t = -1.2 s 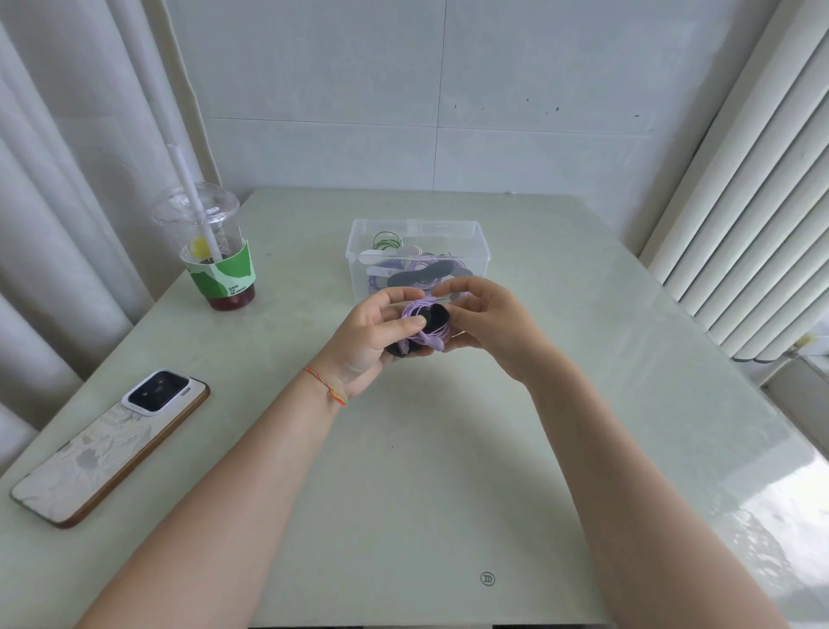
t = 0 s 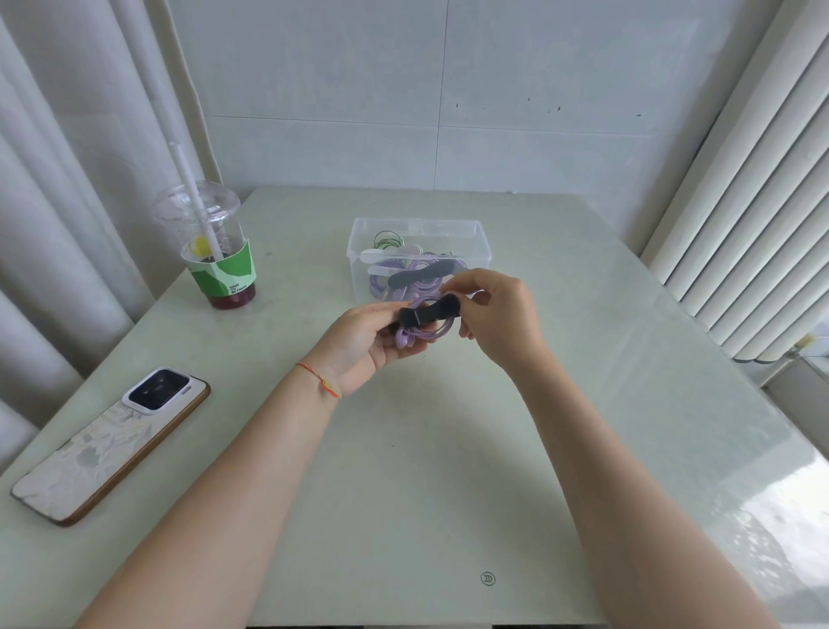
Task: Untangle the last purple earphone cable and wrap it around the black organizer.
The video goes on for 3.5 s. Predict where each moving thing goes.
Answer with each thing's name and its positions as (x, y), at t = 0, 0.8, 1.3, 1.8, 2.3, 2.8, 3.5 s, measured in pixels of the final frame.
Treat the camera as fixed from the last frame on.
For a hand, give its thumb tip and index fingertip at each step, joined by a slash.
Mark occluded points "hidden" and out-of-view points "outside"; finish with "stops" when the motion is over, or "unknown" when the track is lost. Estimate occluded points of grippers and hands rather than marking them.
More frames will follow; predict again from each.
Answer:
black organizer with purple earphones: (426, 315) (420, 301) (418, 274) (427, 247) (435, 250) (435, 250) hidden
clear plastic box lid: (418, 233) (418, 233) (418, 233) (418, 233) (419, 224) (422, 206) (420, 225)
left hand: (408, 306)/(428, 312) (400, 294)/(415, 292) (390, 247)/(410, 251) (348, 238)/(355, 232) (358, 216)/(361, 226) (343, 148)/(368, 155) (392, 237)/(410, 226)
right hand: (458, 299)/(444, 295) (468, 313)/(454, 312) (440, 277)/(437, 266) (447, 244)/(448, 243) (481, 220)/(471, 238) (497, 173)/(469, 184) (427, 256)/(430, 231)

